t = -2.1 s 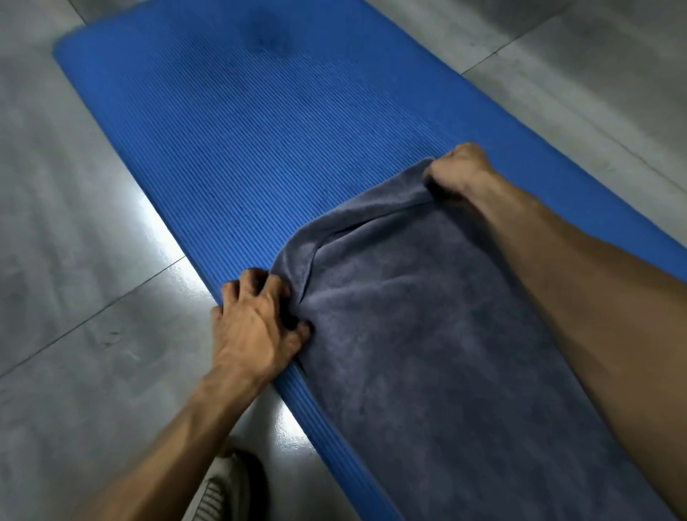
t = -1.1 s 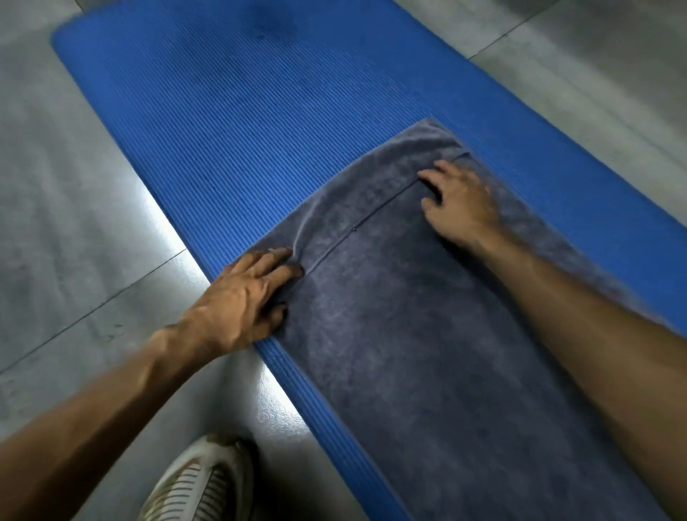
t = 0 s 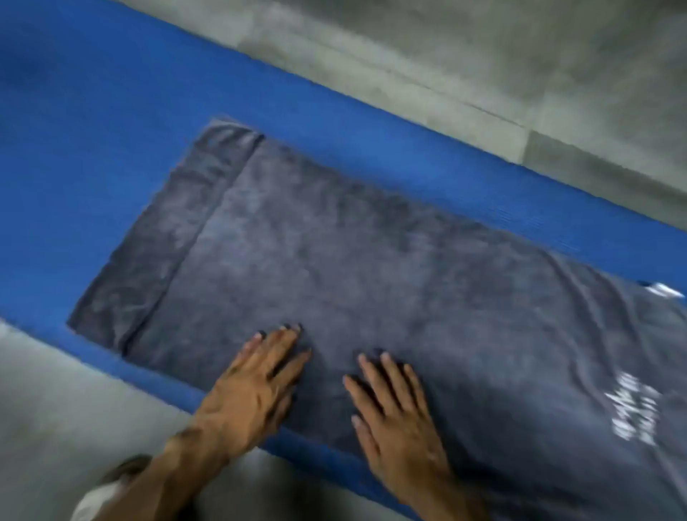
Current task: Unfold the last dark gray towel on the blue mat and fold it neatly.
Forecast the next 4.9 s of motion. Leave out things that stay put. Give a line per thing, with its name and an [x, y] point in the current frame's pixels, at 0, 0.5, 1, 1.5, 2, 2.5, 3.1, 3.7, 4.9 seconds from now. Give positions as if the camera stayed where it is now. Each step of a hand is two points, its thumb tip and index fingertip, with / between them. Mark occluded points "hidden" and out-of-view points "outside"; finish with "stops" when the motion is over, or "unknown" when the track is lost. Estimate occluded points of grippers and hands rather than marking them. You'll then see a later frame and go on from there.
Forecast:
dark gray towel with white logo: [403, 306] [426, 338] [410, 340] [407, 311] [367, 285] [492, 342] [505, 376] [492, 382] [498, 383]
left hand: [292, 381]/[301, 344] [462, 486]/[476, 452] [458, 512]/[481, 511] [191, 322]/[180, 305] [108, 295]/[95, 285] [401, 432]/[416, 390] [409, 475]/[429, 442] [467, 510]/[469, 511] outside
right hand: [355, 413]/[351, 374] outside/[684, 516] outside [411, 388]/[405, 356] [325, 340]/[317, 323] [421, 287]/[432, 267] [396, 288]/[395, 268] [490, 262]/[476, 266] [673, 332]/[672, 301]

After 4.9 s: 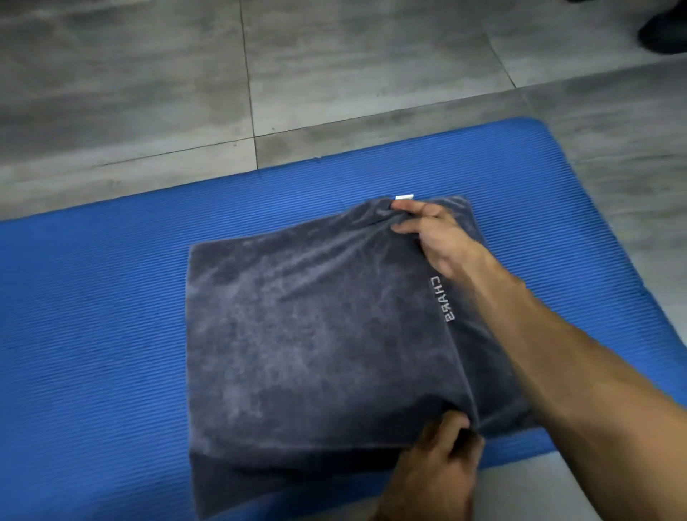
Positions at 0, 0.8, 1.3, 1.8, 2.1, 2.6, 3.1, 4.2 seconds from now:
dark gray towel with white logo: [349, 344] [379, 330] [382, 333] [367, 321] [370, 327] [376, 338] [374, 339] [374, 327]
left hand: [484, 472]/[485, 462] [365, 366]/[371, 342] [354, 367]/[361, 318] [355, 364]/[364, 317] [345, 360]/[345, 331] [237, 255]/[235, 240] [231, 251]/[228, 237] [300, 331]/[296, 285]
right hand: [395, 232]/[388, 208] [450, 225]/[457, 214] [455, 187]/[460, 194] [503, 353]/[523, 334] [532, 367]/[544, 346] [445, 259]/[447, 227] [444, 259]/[457, 222] [413, 386]/[430, 347]

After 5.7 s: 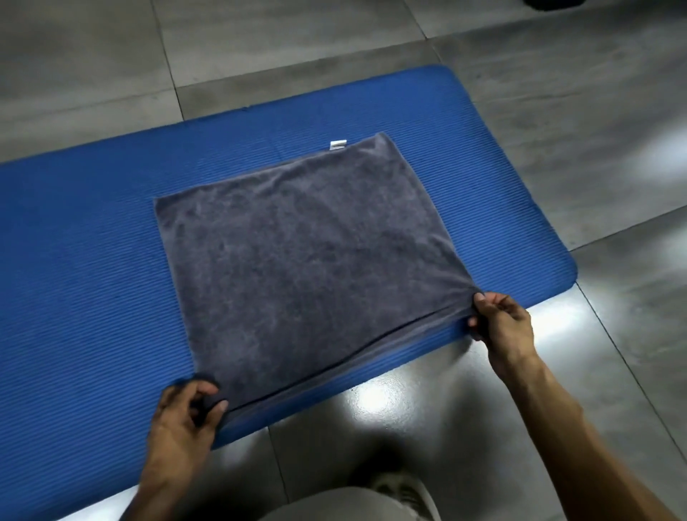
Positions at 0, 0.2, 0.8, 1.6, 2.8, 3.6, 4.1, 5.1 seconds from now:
dark gray towel with white logo: [311, 269] [310, 270] [333, 253] [382, 237] [182, 291] [182, 290] [190, 289] [217, 274]
left hand: [223, 413]/[219, 395] [225, 415]/[219, 392] [257, 391]/[246, 337] [378, 289]/[352, 256] [135, 397]/[136, 362] [64, 406]/[81, 391] [55, 335]/[59, 311] [150, 370]/[149, 363]
right hand: [477, 299]/[484, 304] [471, 305]/[477, 303] [166, 306]/[167, 279] [426, 224]/[431, 202] [289, 286]/[249, 257] [320, 264]/[306, 249] [295, 258]/[314, 240] [288, 194]/[310, 181]

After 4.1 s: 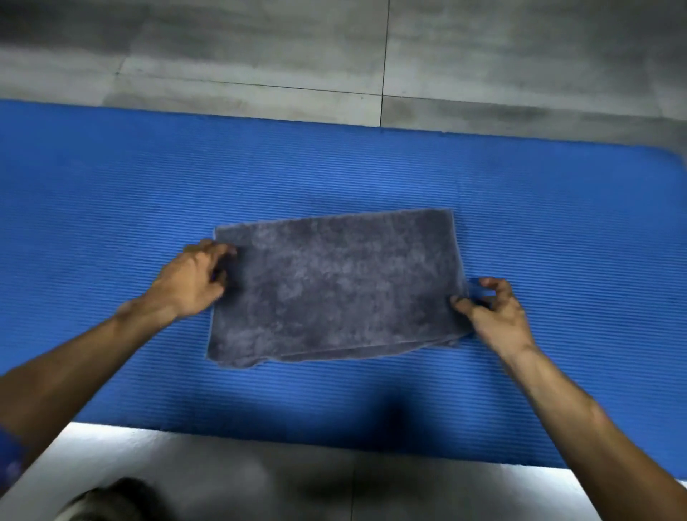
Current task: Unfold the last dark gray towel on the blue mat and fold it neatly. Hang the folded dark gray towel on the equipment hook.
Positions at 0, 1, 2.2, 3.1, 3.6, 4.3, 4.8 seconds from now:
dark gray towel with white logo: [338, 285] [379, 286] [404, 376] [403, 326] [441, 274] hidden hidden
left hand: [222, 275]/[230, 255] [291, 348]/[286, 338] [297, 430]/[298, 418] [335, 327]/[326, 322] [379, 209]/[381, 216] unknown
right hand: [447, 298]/[469, 287] [477, 238]/[503, 233] [463, 482]/[448, 485] [464, 307]/[485, 298] [426, 287]/[432, 259] unknown

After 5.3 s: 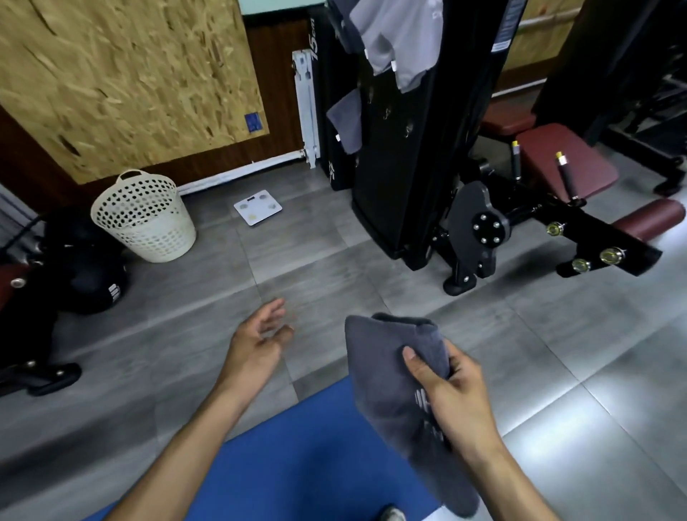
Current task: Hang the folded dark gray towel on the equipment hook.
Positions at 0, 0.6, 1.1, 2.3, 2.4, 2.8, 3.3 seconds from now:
dark gray towel with white logo: [399, 392] [326, 146] [331, 100] [351, 106] [354, 107] [351, 116] [349, 109]
left hand: [293, 324]/[288, 294] [278, 153]/[277, 136] [309, 85]/[312, 76] [359, 93]/[360, 89] [363, 90]/[366, 89] [360, 107]/[362, 110] [338, 103]/[343, 97]
right hand: [407, 350]/[401, 340] [333, 126]/[333, 126] [336, 85]/[339, 85] [370, 98]/[367, 96] [372, 94]/[373, 98] [366, 92]/[368, 100] [354, 104]/[368, 96]

